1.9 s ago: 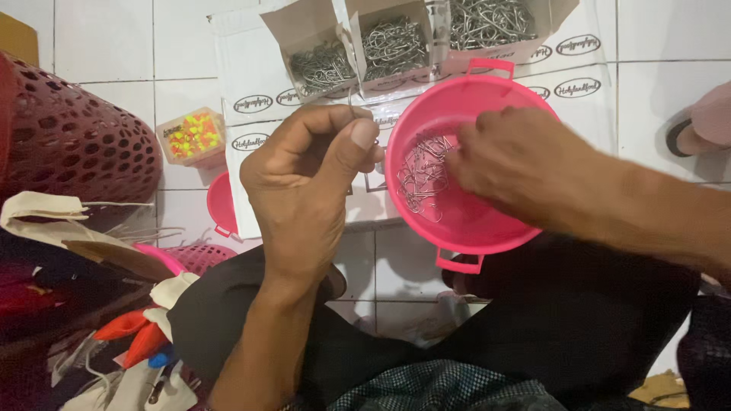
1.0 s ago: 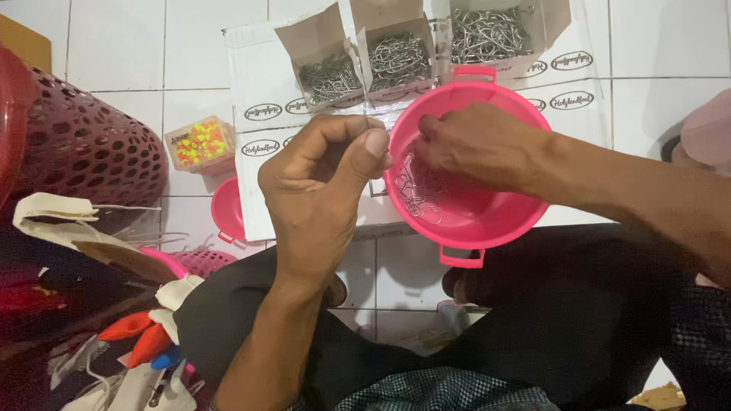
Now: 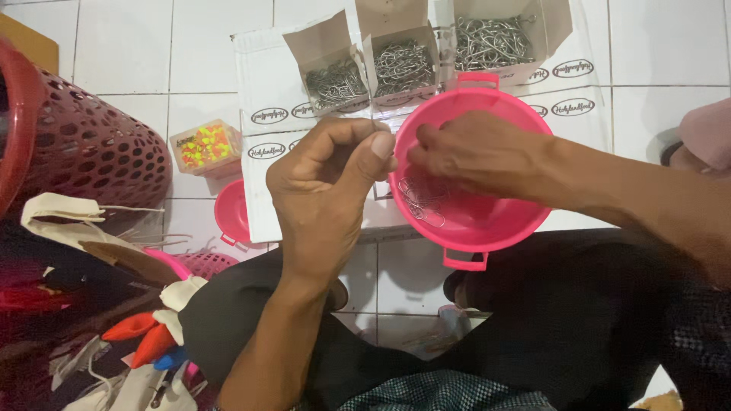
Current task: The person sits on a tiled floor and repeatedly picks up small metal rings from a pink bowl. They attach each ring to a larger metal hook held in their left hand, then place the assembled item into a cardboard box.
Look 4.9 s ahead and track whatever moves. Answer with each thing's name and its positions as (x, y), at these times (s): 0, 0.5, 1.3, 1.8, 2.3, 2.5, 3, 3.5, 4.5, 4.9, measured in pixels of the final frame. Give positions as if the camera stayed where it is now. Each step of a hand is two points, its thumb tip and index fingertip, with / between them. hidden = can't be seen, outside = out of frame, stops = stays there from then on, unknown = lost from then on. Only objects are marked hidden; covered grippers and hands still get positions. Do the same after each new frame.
large metal fishing hook: (375, 124) (390, 131) (400, 136) (386, 122) (274, 92) (156, 86) (193, 89) (199, 86) (260, 93) (288, 96)
small metal hook: hidden hidden (426, 144) (412, 148) (349, 114) (338, 97) (323, 74) hidden hidden hidden
left hand: (383, 140)/(386, 138) (398, 142)/(403, 150) (400, 148)/(405, 150) (389, 134)/(391, 122) (286, 108)/(294, 100) (168, 100)/(179, 96) (200, 104)/(213, 95) (208, 99)/(217, 93) (269, 106)/(276, 105) (295, 106)/(300, 110)
right hand: (442, 160)/(428, 153) (449, 156)/(477, 166) (447, 164)/(434, 153) (429, 145)/(422, 150) (361, 115)/(367, 131) (354, 86)/(380, 102) (349, 78)/(337, 76) (342, 67)/(298, 66) (441, 155)/(444, 156) (464, 143)/(457, 160)

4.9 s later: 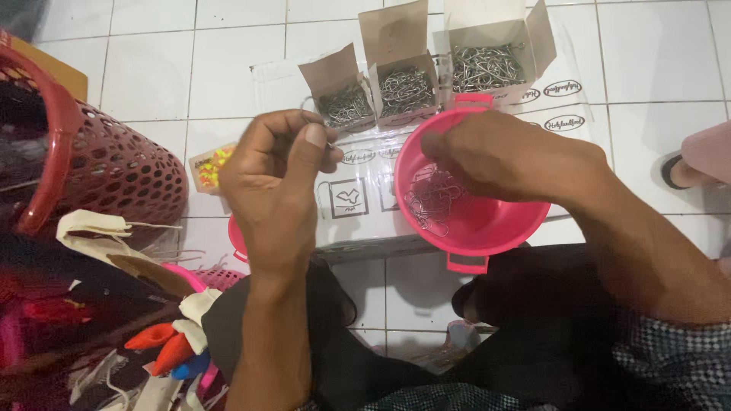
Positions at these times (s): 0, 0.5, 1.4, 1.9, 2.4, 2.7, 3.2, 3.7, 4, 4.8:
large metal fishing hook: (308, 118) (409, 149) (416, 151) (415, 152) (409, 149) (423, 153) (393, 133) (375, 143) (248, 111) (240, 111)
small metal hook: hidden hidden (444, 164) (439, 150) (433, 146) (438, 140) (433, 130) (392, 145) (365, 122) hidden
left hand: (315, 126)/(318, 129) (407, 157)/(414, 153) (415, 155)/(422, 153) (421, 156)/(422, 156) (412, 154)/(410, 150) (426, 160)/(428, 160) (398, 140)/(399, 145) (376, 150)/(376, 151) (257, 124)/(256, 119) (254, 120)/(250, 121)
right hand: (464, 156)/(458, 173) (465, 173)/(452, 178) (453, 159)/(446, 163) (448, 139)/(445, 144) (449, 144)/(448, 139) (459, 136)/(469, 158) (449, 139)/(449, 133) (406, 149)/(401, 150) (367, 124)/(374, 122) (368, 110)/(394, 132)

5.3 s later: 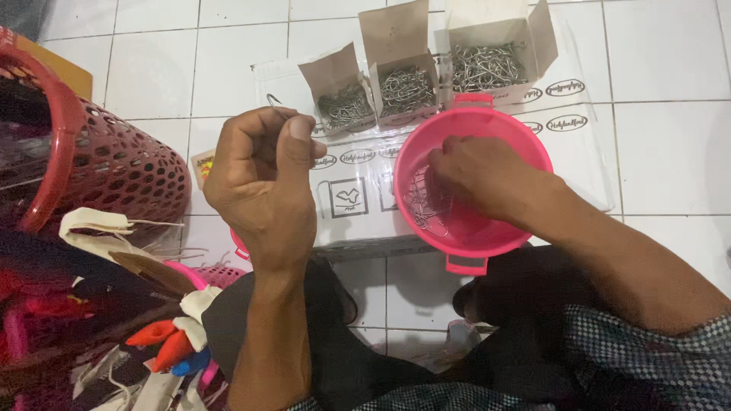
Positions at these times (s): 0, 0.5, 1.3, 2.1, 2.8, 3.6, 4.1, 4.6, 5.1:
large metal fishing hook: (282, 112) (352, 134) (423, 169) (399, 143) (211, 112) (202, 119) (252, 111) (271, 114) (377, 148)
small metal hook: hidden hidden (432, 164) (412, 159) hidden hidden hidden hidden hidden
left hand: (297, 119)/(294, 124) (363, 144)/(360, 148) (429, 177)/(425, 178) (407, 150)/(404, 149) (226, 120)/(229, 119) (219, 131)/(218, 127) (271, 118)/(269, 118) (290, 124)/(287, 125) (386, 153)/(386, 159)
right hand: (455, 179)/(447, 166) (439, 172)/(452, 185) (445, 174)/(432, 167) (418, 157)/(412, 156) (371, 90)/(397, 114) (347, 118)/(378, 125) (444, 188)/(440, 175) (439, 171)/(458, 178) (450, 165)/(458, 175)

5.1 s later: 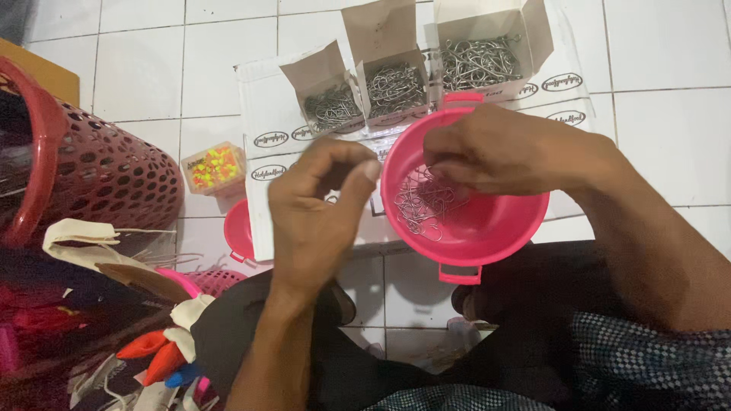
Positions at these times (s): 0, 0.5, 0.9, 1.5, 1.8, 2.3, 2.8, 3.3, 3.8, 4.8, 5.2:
large metal fishing hook: (363, 156) (405, 167) (401, 166) (374, 147) (380, 147) (229, 118) (93, 138) (86, 144) (158, 125) (218, 121) (277, 125)
small metal hook: hidden (421, 176) (413, 169) (397, 171) (397, 163) (379, 138) hidden hidden hidden hidden hidden
left hand: (373, 162)/(373, 167) (410, 178)/(407, 184) (407, 176)/(403, 182) (379, 159)/(380, 162) (384, 157)/(383, 154) (243, 134)/(241, 130) (105, 148)/(121, 142) (108, 155)/(113, 154) (177, 130)/(180, 134) (244, 131)/(230, 137) (298, 134)/(290, 139)
right hand: (443, 169)/(452, 178) (435, 180)/(447, 193) (423, 175)/(415, 179) (409, 176)/(400, 171) (408, 166)/(412, 171) (386, 138)/(384, 143) (348, 94)/(330, 109) (317, 131)/(345, 139) (449, 198)/(449, 210) (449, 187)/(426, 173) (440, 179)/(452, 191)

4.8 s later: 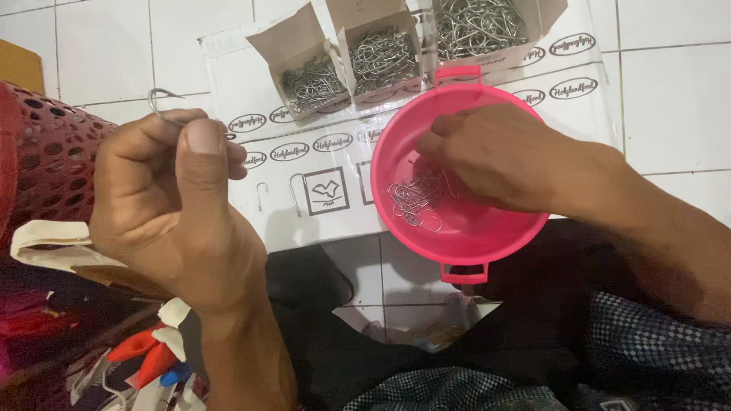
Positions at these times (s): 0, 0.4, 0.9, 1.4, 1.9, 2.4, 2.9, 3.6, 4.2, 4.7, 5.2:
large metal fishing hook: (167, 115) (241, 116) (278, 120) (277, 123) (358, 141) (427, 174) (426, 168) (338, 123) (103, 119) (95, 118) (125, 109)
small metal hook: hidden hidden hidden hidden hidden (438, 171) (436, 171) (437, 127) hidden hidden hidden
left hand: (200, 126)/(186, 133) (268, 126)/(259, 131) (295, 130)/(293, 133) (292, 134)/(288, 137) (367, 156)/(369, 161) (424, 181)/(430, 189) (424, 179)/(424, 182) (347, 136)/(352, 133) (125, 129)/(138, 133) (115, 129)/(133, 128) (147, 123)/(158, 126)
right hand: (448, 169)/(423, 153) (439, 163)/(453, 175) (466, 174)/(440, 168) (461, 177)/(448, 179) (469, 174)/(457, 179) (465, 182)/(484, 182) (457, 182)/(433, 168) (440, 133)/(439, 135) (410, 30)/(431, 47) (412, 29)/(399, 23) (434, 110)/(437, 107)

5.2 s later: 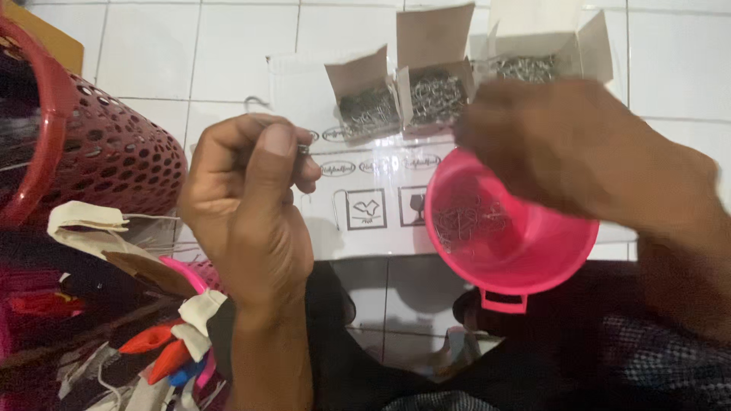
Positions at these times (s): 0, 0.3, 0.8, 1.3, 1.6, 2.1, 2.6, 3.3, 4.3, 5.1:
large metal fishing hook: (259, 115) (352, 142) (373, 139) (468, 184) (484, 188) (467, 176) (452, 159) (222, 107) (248, 111) (278, 110)
small metal hook: hidden hidden hidden (485, 197) (486, 197) (491, 183) (479, 174) hidden hidden hidden
left hand: (277, 129)/(277, 132) (362, 153)/(358, 150) (385, 153)/(377, 150) (471, 193)/(470, 198) (486, 198)/(484, 200) (466, 182)/(465, 193) (458, 171)/(457, 172) (237, 118)/(238, 116) (268, 123)/(265, 122) (299, 122)/(290, 123)
right hand: (486, 149)/(490, 147) (481, 206)/(455, 190) (500, 198)/(463, 205) (503, 208)/(508, 213) (502, 203)/(521, 216) (515, 197)/(504, 194) (500, 177)/(495, 176) (398, 97)/(441, 134) (479, 241)/(480, 258) (474, 212)/(462, 214)

